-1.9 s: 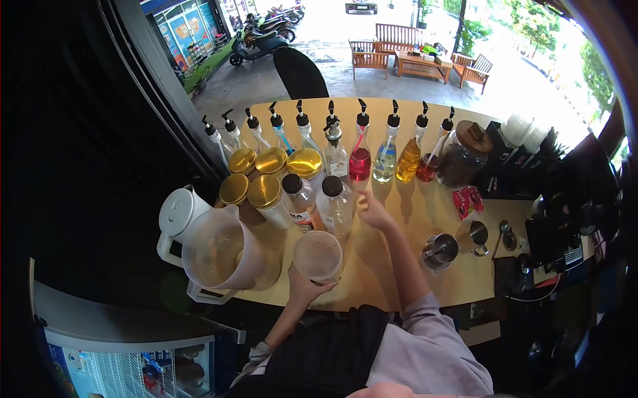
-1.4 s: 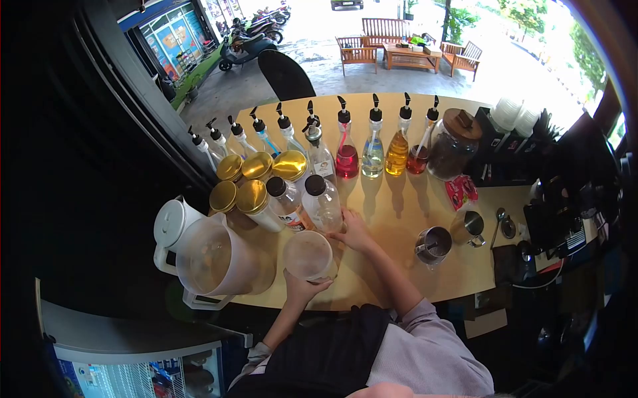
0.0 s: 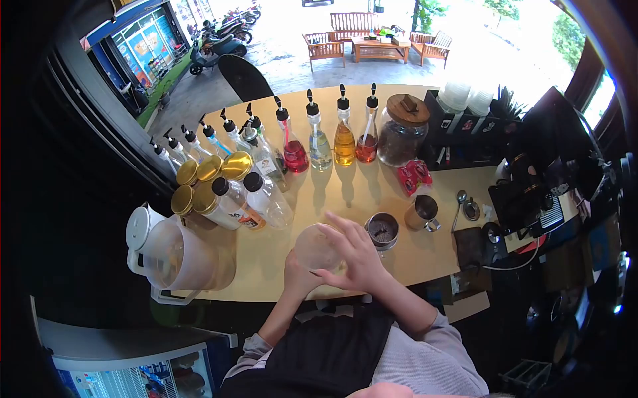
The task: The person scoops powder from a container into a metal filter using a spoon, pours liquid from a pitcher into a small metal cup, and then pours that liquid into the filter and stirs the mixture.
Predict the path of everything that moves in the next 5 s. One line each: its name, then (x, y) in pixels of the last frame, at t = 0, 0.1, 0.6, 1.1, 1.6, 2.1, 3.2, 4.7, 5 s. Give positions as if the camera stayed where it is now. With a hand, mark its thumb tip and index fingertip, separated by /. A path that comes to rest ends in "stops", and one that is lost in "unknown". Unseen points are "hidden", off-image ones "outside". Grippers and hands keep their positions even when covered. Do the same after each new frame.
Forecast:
clear plastic powder container: (319, 255) (317, 254) (312, 259) (310, 258) (308, 263) (311, 265) (308, 264) (307, 272) (338, 269)
round translucent lid: (320, 248) (318, 245) (317, 251) (312, 252) (308, 258) (309, 260) (310, 261) (319, 228) (320, 229)
white plastic spoon: hidden hidden hidden hidden hidden hidden hidden (309, 271) (336, 268)
left hand: (336, 269)/(320, 242) (334, 262)/(323, 240) (329, 263)/(323, 238) (319, 271)/(314, 244) (314, 279)/(308, 246) (315, 278)/(311, 247) (315, 281)/(309, 246) (323, 290)/(315, 255) (351, 290)/(345, 251)
right hand: (319, 267)/(327, 220) (303, 262)/(309, 218) (302, 275)/(291, 230) (291, 270)/(292, 219) (297, 285)/(274, 223) (295, 283)/(271, 252) (286, 281)/(272, 230) (327, 234)/(316, 224) (360, 242)/(336, 241)

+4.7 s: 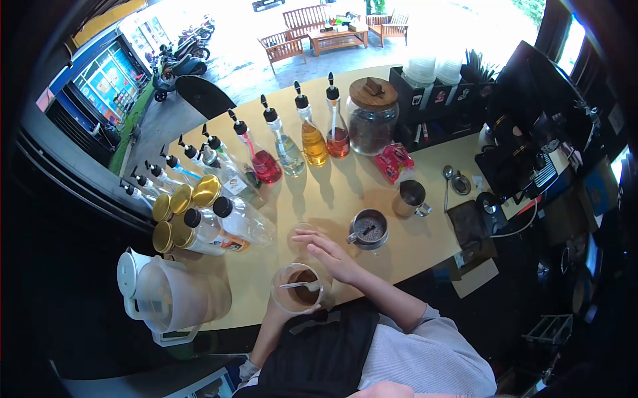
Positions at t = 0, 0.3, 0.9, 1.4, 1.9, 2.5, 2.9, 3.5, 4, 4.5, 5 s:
clear plastic powder container: (299, 288) (330, 281) (361, 289) (358, 277) (364, 274) (368, 274) (367, 274) (365, 268) (357, 263) (353, 260) (350, 258)
white plastic spoon: (301, 286) (328, 278) (352, 285) (378, 279) hidden hidden hidden (394, 265) (383, 244) (380, 228) (379, 224)
left hand: (320, 303)/(304, 269) (349, 297)/(333, 258) (374, 292)/(361, 269) (371, 282)/(340, 257) (372, 280)/(341, 255) (372, 275)/(344, 254) (367, 274)/(343, 255) (370, 275)/(340, 254) (367, 272)/(334, 253) unknown
right hand: (309, 246)/(296, 237) (345, 250)/(320, 253) (385, 266)/(362, 259) (396, 282)/(387, 276) (388, 293)/(382, 289) (391, 277)/(388, 274) (387, 287)/(387, 285) (404, 240)/(398, 247) (404, 204)/(399, 216) (403, 188)/(397, 199) (402, 185)/(397, 195)

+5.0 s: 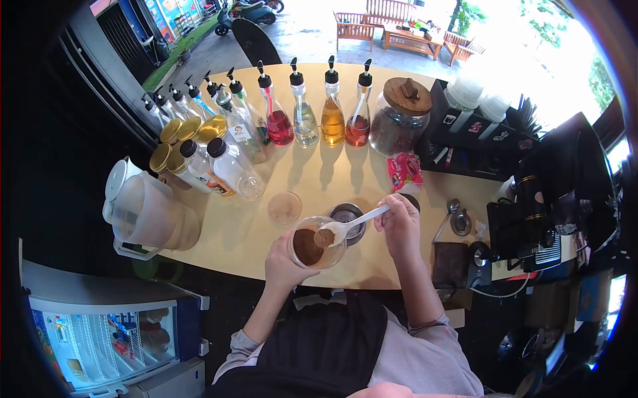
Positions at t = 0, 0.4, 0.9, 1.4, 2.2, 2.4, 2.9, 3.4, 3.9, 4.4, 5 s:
clear plastic powder container: (316, 244) (313, 243) (289, 242) stops
white plastic spoon: (353, 223) (352, 219) (374, 216) (371, 220) (374, 217) (375, 215) (375, 210) (375, 207) (375, 205) (374, 202) (369, 204)
right hand: (392, 194)/(383, 202) (390, 191)/(381, 198) (411, 200)/(402, 204) (407, 204)/(397, 209) (413, 206)/(403, 210) (414, 203)/(404, 208) (415, 200)/(404, 203) (414, 197)/(403, 200) (414, 195)/(403, 199) (414, 192)/(403, 195) (408, 193)/(398, 196)

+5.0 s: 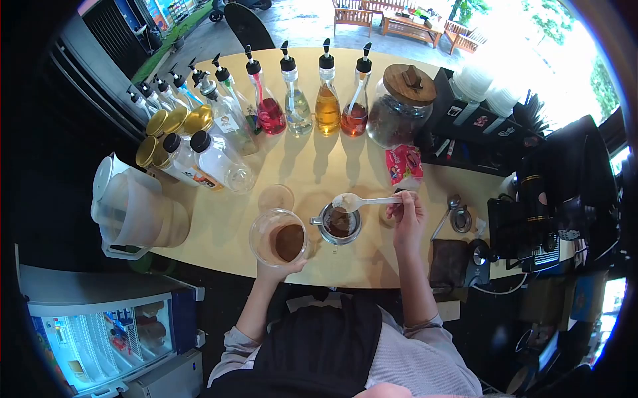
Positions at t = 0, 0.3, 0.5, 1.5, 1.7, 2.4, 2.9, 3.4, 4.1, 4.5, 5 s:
clear plastic powder container: (280, 239) (280, 238) (284, 241) (301, 258) (309, 265) (321, 273) (316, 267) (314, 264) (323, 259) (321, 259) (319, 254)
white plastic spoon: (366, 201) (368, 207) (372, 205) (312, 269) (314, 268) (327, 296) (330, 286) (347, 263) (362, 255) (362, 251) (359, 246)
right hand: (409, 190)/(398, 194) (411, 194)/(399, 199) (415, 195)/(403, 199) (346, 280)/(335, 270) (338, 284)/(330, 276) (348, 299)/(344, 297) (367, 274)/(373, 281) (398, 246)/(398, 257) (415, 242)/(417, 253) (412, 236)/(413, 246) (412, 232)/(417, 246)

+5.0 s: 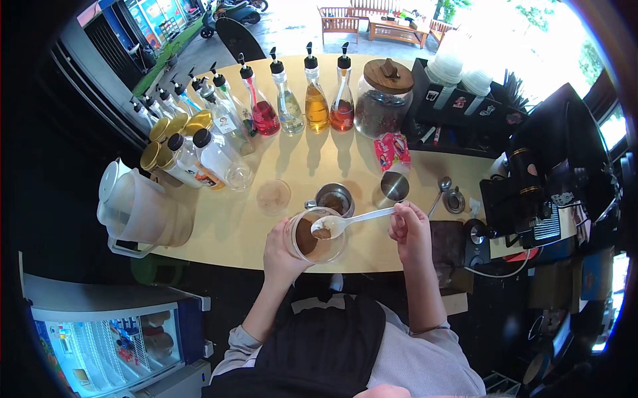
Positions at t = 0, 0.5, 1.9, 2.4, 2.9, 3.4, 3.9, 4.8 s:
clear plastic powder container: (315, 236) (280, 230) (279, 228) (279, 228) (279, 228) (280, 226) (279, 224) (258, 237)
white plastic spoon: (351, 220) (366, 195) (365, 195) (366, 189) (367, 190) (369, 194) (366, 192) (229, 244)
left hand: (320, 251)/(289, 217) (302, 249)/(278, 217) (303, 246)/(281, 213) (304, 247)/(280, 215) (304, 248)/(279, 215) (304, 245)/(279, 213) (304, 245)/(280, 210) (267, 254)/(260, 219)
right hand: (399, 203)/(406, 216) (411, 192)/(411, 201) (404, 190)/(399, 191) (405, 187)/(401, 187) (407, 188)/(402, 189) (409, 191)/(404, 193) (405, 192)/(401, 192) (243, 244)/(244, 241)

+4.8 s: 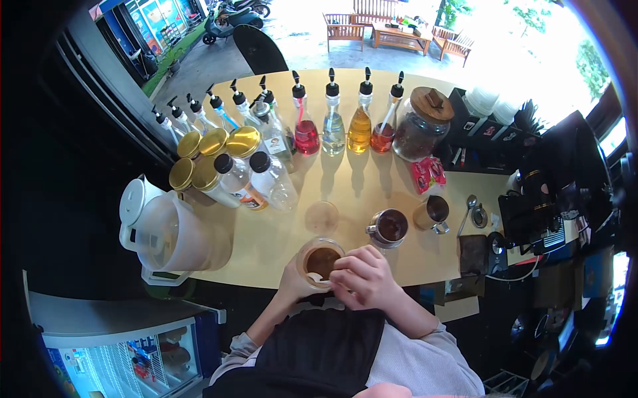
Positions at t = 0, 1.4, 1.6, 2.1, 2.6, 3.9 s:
clear plastic powder container: (321, 263) (287, 268) (284, 266) (290, 261) (291, 256) (324, 194)
round translucent lid: (322, 218) (271, 272) (272, 267) (275, 263) (279, 256) (325, 179)
left hand: (333, 279)/(320, 245) (293, 288)/(290, 250) (297, 283)/(293, 246) (301, 274)/(296, 241) (302, 268)/(297, 240) (330, 230)/(311, 209)
right hand: (335, 278)/(339, 275) (269, 293)/(248, 267) (269, 286)/(249, 261) (274, 280)/(255, 255) (269, 269)/(263, 243) (329, 263)/(321, 244)

